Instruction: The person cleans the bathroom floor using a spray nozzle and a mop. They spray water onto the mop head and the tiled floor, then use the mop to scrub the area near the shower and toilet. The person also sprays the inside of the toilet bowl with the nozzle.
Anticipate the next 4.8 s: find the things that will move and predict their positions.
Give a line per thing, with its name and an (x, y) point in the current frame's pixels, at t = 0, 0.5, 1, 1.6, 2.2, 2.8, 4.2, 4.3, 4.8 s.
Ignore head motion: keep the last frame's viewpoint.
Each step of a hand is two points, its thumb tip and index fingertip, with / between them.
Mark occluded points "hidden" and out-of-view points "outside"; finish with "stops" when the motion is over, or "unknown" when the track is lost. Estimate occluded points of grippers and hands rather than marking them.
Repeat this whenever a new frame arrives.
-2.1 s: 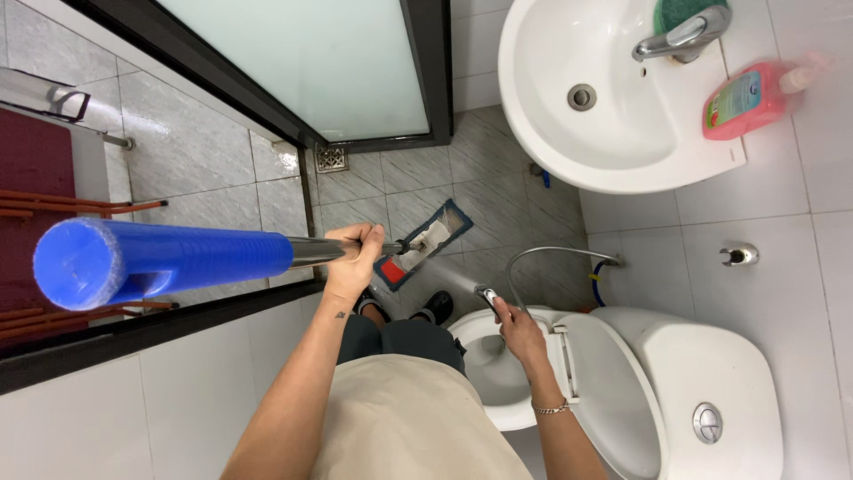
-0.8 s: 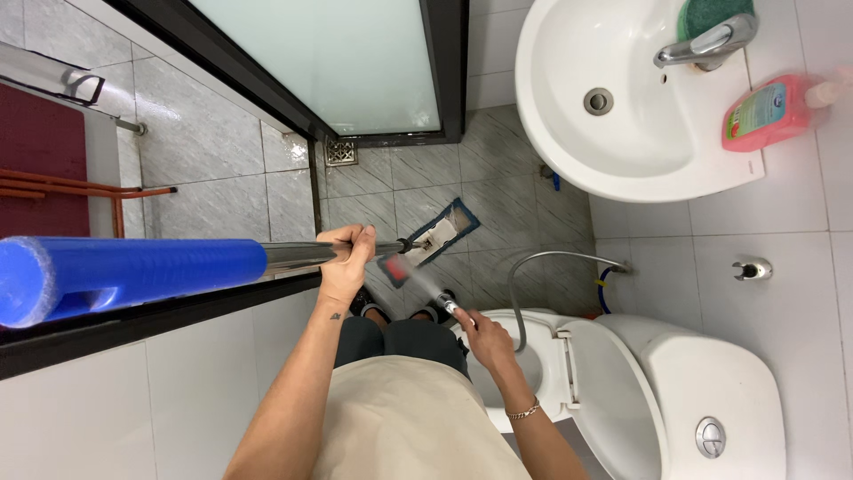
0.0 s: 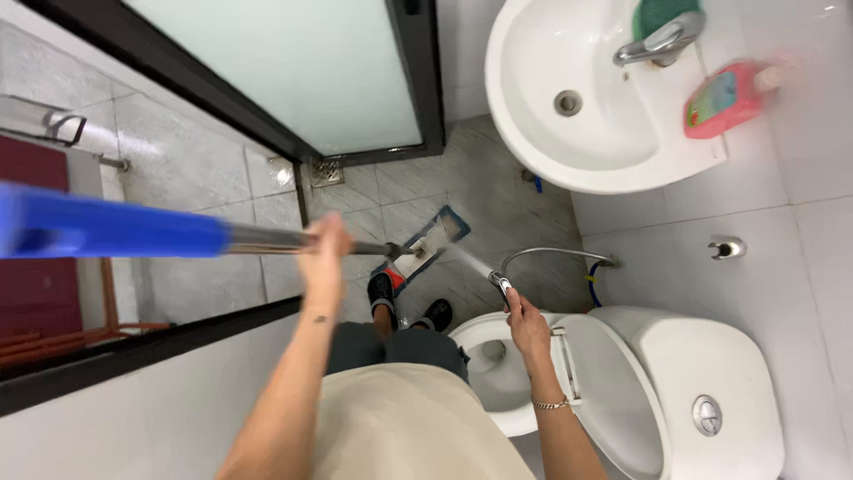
flat mop with metal pole and blue grip: (287, 241) (226, 297) (205, 292) (182, 291) (124, 258) stops
chrome spray nozzle with hose: (503, 285) (522, 283) (442, 285) (412, 275) (434, 274) (432, 263) (414, 257) (413, 256) (405, 258)
left hand: (343, 218)/(342, 234) (54, 323)/(86, 354) (61, 307)/(79, 335) (19, 305)/(30, 323) outside outside outside outside outside
right hand: (513, 286)/(505, 312) (532, 290)/(521, 316) (452, 288)/(457, 318) (419, 278)/(426, 301) (440, 274)/(444, 308) (440, 261)/(441, 293) (421, 255)/(422, 287) (420, 254)/(420, 286) (412, 257)/(416, 289)

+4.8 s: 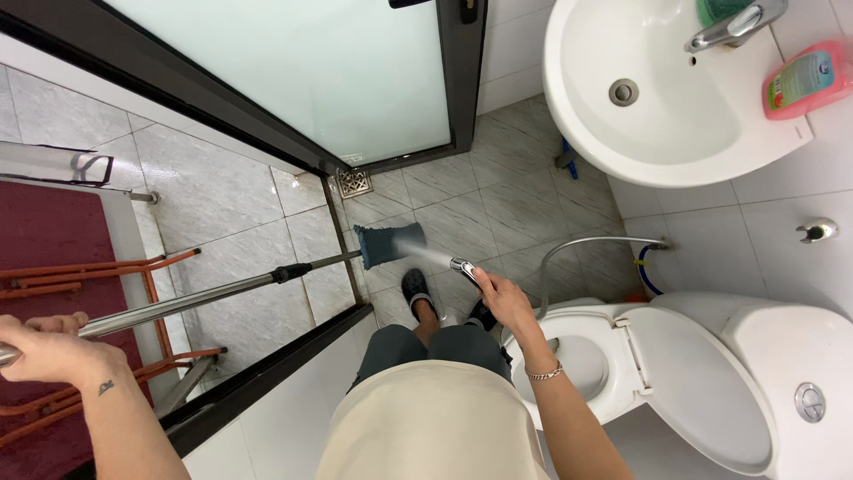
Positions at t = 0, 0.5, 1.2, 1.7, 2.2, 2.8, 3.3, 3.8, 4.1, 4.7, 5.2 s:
flat mop with metal pole and blue grip: (187, 301) (187, 301) (189, 299) (192, 292) (198, 271) (211, 273) (223, 269) (229, 273) (234, 274) (241, 277) (242, 276)
chrome spray nozzle with hose: (467, 271) (458, 271) (446, 280) (450, 295) (421, 328) (485, 308) (685, 264) (787, 243) (792, 241) (775, 241) (803, 232)
left hand: (10, 321)/(26, 342) (11, 322)/(33, 350) (13, 317)/(36, 344) (12, 301)/(31, 330) (35, 255)/(68, 290) (55, 257)/(83, 288) (63, 252)/(86, 279) (73, 263)/(95, 288) (85, 263)/(96, 282) (90, 263)/(123, 297) (99, 259)/(119, 287)
right hand: (476, 269)/(480, 299) (468, 270)/(474, 299) (456, 279)/(460, 300) (455, 297)/(463, 303) (427, 331)/(447, 343) (487, 305)/(498, 315) (692, 269)/(670, 287) (816, 252)/(752, 257) (824, 247)/(759, 257) (803, 236)/(752, 258) (834, 234)/(773, 248)

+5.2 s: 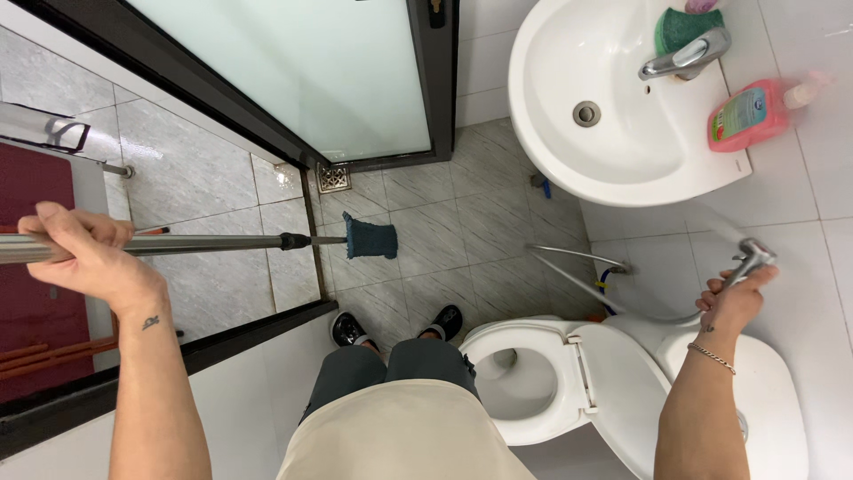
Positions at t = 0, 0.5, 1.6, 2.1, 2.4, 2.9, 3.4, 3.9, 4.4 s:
flat mop with metal pole and blue grip: (196, 244) (197, 242) (198, 244) (200, 243) (209, 236) (233, 178) (238, 98) (205, 70) (181, 71)
chrome spray nozzle with hose: (749, 263) (704, 268) (687, 257) (604, 269) (525, 298) (503, 297) (426, 275) (374, 263) (392, 254)
left hand: (45, 206)/(64, 237) (67, 198)/(75, 243) (76, 201)/(83, 239) (85, 200)/(91, 243) (95, 188)/(99, 233) (140, 101)/(135, 139) outside/(158, 31) outside/(129, 1) outside/(111, 15)
right hand: (775, 266)/(722, 276) (733, 265)/(686, 281) (710, 256)/(662, 266) (613, 263)/(592, 293) (536, 293)/(530, 321) (511, 296)/(500, 324) (434, 276)/(440, 307) (379, 267)/(391, 285) (394, 257)/(403, 281)

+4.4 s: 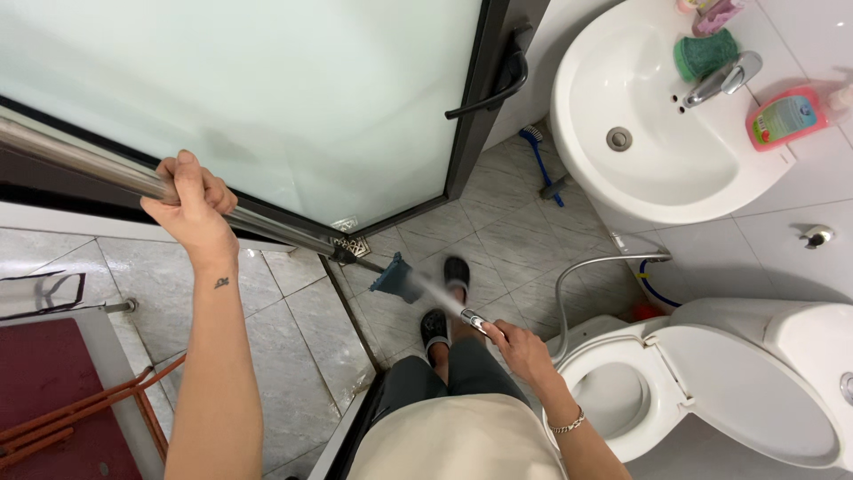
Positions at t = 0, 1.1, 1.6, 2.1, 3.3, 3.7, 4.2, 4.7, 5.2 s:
flat mop with metal pole and blue grip: (264, 224) (264, 265) (252, 263) (325, 291) (426, 297) (359, 363) (340, 349) (341, 355) (353, 340)
chrome spray nozzle with hose: (477, 323) (457, 330) (507, 306) (520, 287) (585, 283) (620, 266) (582, 277) (577, 281) (582, 294)
left hand: (186, 154)/(185, 193) (196, 210)/(189, 245) (89, 210)/(124, 231) (238, 299)/(265, 322) (373, 277)/(398, 316) (231, 421)/(263, 467) (214, 389)/(241, 434) (214, 404)/(243, 439) (232, 372)/(257, 412)
right hand: (485, 326)/(496, 345) (466, 332)/(478, 343) (517, 304)/(525, 325) (533, 294)/(541, 306) (599, 277)/(591, 303) (635, 262)/(633, 297) (600, 275)/(605, 305) (592, 281)/(592, 310) (595, 292)/(598, 321)

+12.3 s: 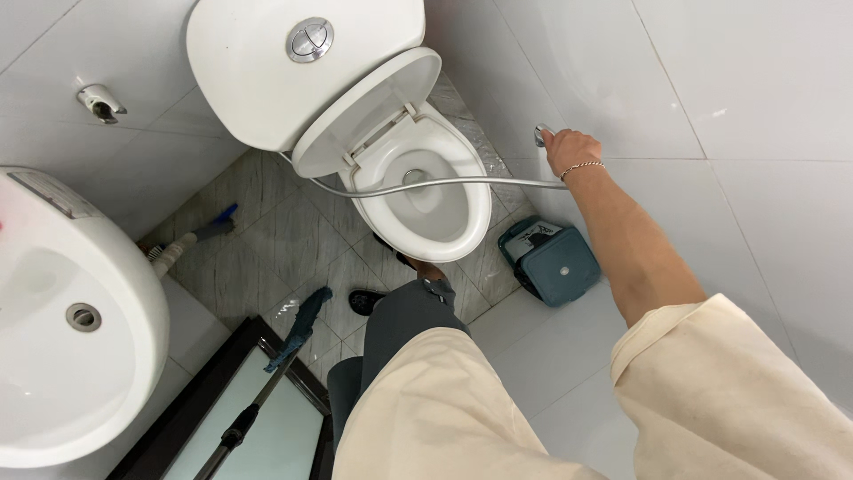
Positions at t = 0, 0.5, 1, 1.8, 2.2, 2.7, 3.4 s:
chrome spray nozzle with hose: (541, 136) (530, 190) (629, 144) outside outside outside (373, 284)
right hand: (543, 131)/(566, 146) (538, 178)/(550, 195) (624, 160)/(628, 144) outside/(533, 0) outside outside (373, 290)/(397, 278)

